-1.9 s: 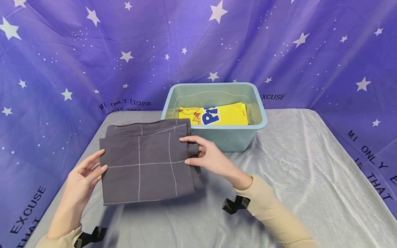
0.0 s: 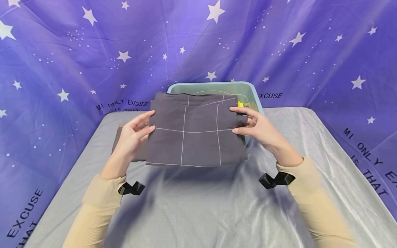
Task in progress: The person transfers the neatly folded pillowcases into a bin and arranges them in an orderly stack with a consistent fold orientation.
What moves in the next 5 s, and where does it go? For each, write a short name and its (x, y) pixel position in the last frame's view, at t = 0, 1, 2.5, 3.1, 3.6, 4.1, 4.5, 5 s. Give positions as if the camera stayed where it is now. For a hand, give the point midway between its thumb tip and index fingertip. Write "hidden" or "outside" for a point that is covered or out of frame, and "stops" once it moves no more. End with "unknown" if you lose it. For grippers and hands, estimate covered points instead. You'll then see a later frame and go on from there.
dark gray grid-pattern pillowcase: (195, 130) (209, 113) (214, 100) (214, 101) (214, 101) (214, 104) (213, 114) (213, 114)
left hand: (156, 118) (172, 100) (181, 87) (181, 90) (182, 92) (182, 94) (179, 91) (176, 94)
right hand: (234, 120) (244, 102) (247, 86) (246, 86) (244, 87) (244, 90) (247, 88) (239, 95)

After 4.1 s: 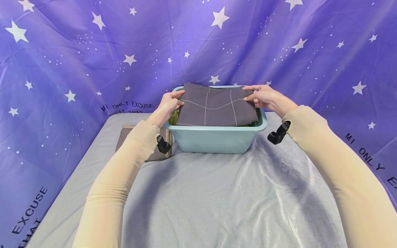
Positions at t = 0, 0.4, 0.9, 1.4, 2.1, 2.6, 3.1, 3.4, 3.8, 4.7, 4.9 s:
dark gray grid-pattern pillowcase: (217, 107) (216, 117) stops
left hand: (186, 97) (183, 94) (180, 96) (173, 101) (160, 109) (149, 119) (141, 129) (137, 133) (132, 139) (123, 144) (121, 144)
right hand: (247, 94) (250, 92) (242, 99) (236, 106) (224, 120) (217, 131) (208, 141) (202, 147) (193, 152) (180, 155) (176, 155)

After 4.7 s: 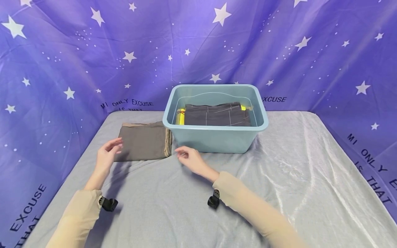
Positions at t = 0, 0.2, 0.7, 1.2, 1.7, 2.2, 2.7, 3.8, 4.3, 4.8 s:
right hand: (179, 155) (176, 154) (171, 149) (169, 144) (169, 141) (167, 139) (166, 139) (164, 145) stops

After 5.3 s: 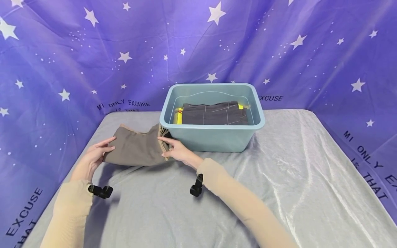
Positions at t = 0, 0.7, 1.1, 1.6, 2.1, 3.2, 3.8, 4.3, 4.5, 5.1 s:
brown pillowcase with tan trim: (136, 147) (134, 149) (131, 150) (125, 148) (119, 143) (138, 124) (157, 116) (171, 113) (177, 111) (190, 108)
left hand: (117, 143) (112, 145) (106, 147) (97, 147) (88, 143) (105, 124) (127, 114) (143, 108) (148, 107) (162, 103)
right hand: (161, 146) (162, 147) (160, 147) (155, 144) (152, 139) (174, 121) (192, 116) (206, 113) (211, 112) (225, 109)

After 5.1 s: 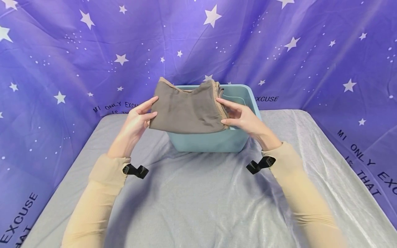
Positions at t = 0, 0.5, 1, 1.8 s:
brown pillowcase with tan trim: (187, 109) (198, 106) (202, 105) (204, 106)
left hand: (160, 105) (170, 101) (176, 99) (180, 101)
right hand: (222, 110) (231, 106) (235, 104) (236, 104)

